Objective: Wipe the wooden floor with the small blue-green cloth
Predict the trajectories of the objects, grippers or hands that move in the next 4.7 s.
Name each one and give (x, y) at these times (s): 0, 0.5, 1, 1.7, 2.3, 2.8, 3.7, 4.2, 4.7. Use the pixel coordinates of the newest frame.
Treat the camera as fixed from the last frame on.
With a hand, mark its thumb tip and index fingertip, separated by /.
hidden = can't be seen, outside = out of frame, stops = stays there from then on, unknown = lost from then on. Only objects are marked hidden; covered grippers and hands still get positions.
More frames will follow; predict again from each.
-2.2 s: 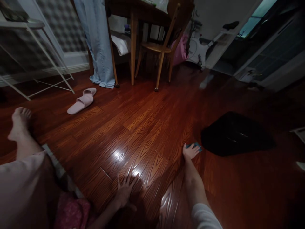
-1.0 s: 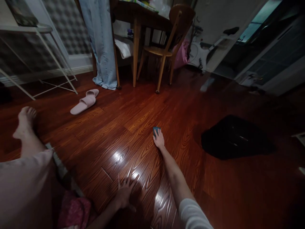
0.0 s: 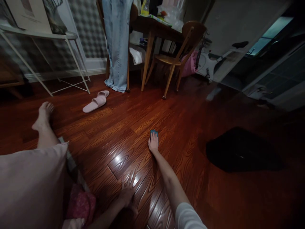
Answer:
small blue-green cloth: (154, 134) (158, 137) (183, 152) (168, 163) (161, 183) (174, 196) (134, 156) (155, 143) (132, 130)
left hand: (138, 217)/(140, 178) (136, 216)/(140, 178) (138, 214)/(140, 178) (139, 212)/(142, 175) (138, 191)/(140, 177) (130, 190)/(133, 173) (122, 181)/(124, 166) (87, 151)/(84, 136) (50, 116)/(49, 102)
right hand: (150, 139)/(152, 133) (154, 142)/(156, 136) (175, 153)/(178, 148) (163, 169)/(165, 161) (152, 190)/(158, 181) (164, 198)/(171, 189) (131, 164)/(132, 156) (148, 146)/(150, 139) (130, 137)/(129, 131)

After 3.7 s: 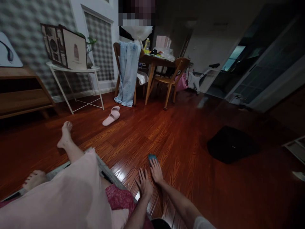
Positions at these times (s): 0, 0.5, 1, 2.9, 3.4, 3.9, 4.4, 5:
small blue-green cloth: (152, 159) (167, 147) (145, 138) (170, 140) (145, 139) (159, 131) (182, 144) (152, 139)
left hand: (147, 181)/(145, 169) (119, 156)/(113, 144) (91, 129)/(86, 118) unknown
right hand: (151, 167)/(150, 160) (162, 150)/(162, 145) (145, 144)/(143, 139) (167, 144)/(168, 140) (146, 145)/(143, 141) (158, 134)/(158, 131) (177, 145)/(180, 142) (144, 150)/(143, 144)

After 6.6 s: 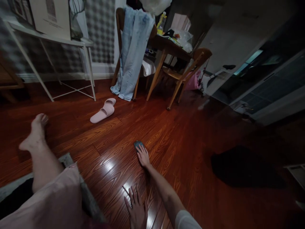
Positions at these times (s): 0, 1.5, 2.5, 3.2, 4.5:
small blue-green cloth: (139, 146) (186, 174) (187, 207) (191, 226) (152, 201)
left hand: (61, 133)/(54, 117) (121, 181)/(117, 175) (142, 211)/(139, 188) (137, 214)/(136, 194) (155, 224)/(159, 209)
right hand: (138, 153)/(136, 147) (179, 176)/(182, 171) (179, 215)/(179, 202) outside/(184, 222) (178, 222)/(176, 206)

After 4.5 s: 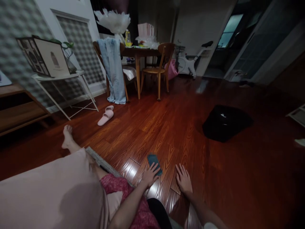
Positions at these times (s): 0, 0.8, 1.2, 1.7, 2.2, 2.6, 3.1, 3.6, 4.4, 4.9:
small blue-green cloth: (154, 163) (157, 164) (120, 158) (160, 164) (135, 157) (157, 164) (140, 151) (126, 151) (125, 153) (154, 164)
left hand: (158, 176)/(160, 167) (161, 180)/(162, 170) (134, 163)/(130, 156) (161, 182)/(164, 173) (147, 172)/(144, 161) (161, 179)/(162, 169) (143, 161)/(144, 153) (135, 158)/(131, 151) (135, 159)/(129, 152) (159, 178)/(158, 164)

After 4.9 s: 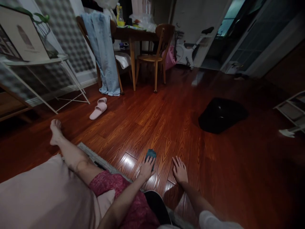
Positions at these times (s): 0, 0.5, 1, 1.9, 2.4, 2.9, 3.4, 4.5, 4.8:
small blue-green cloth: (151, 157) (119, 149) (161, 167) (160, 165) (125, 149) (138, 151) (149, 155) (140, 151) (127, 151)
left hand: (156, 171)/(155, 158) (128, 155)/(121, 148) (162, 183)/(164, 169) (161, 181)/(163, 167) (132, 155)/(128, 148) (145, 163)/(142, 153) (150, 168)/(151, 157) (143, 163)/(143, 153) (135, 159)/(132, 152)

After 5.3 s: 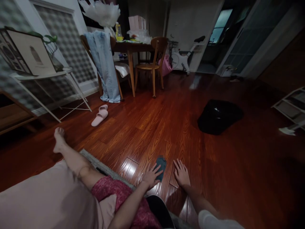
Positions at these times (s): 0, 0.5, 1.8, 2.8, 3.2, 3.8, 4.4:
small blue-green cloth: (161, 167) (122, 157) (114, 159) (127, 155) (161, 166) (130, 155) (160, 166)
left hand: (160, 182)/(163, 170) (132, 162)/(127, 157) (128, 162)/(121, 159) (137, 164)/(133, 157) (163, 187)/(165, 175) (139, 165)/(135, 157) (156, 179)/(156, 165)

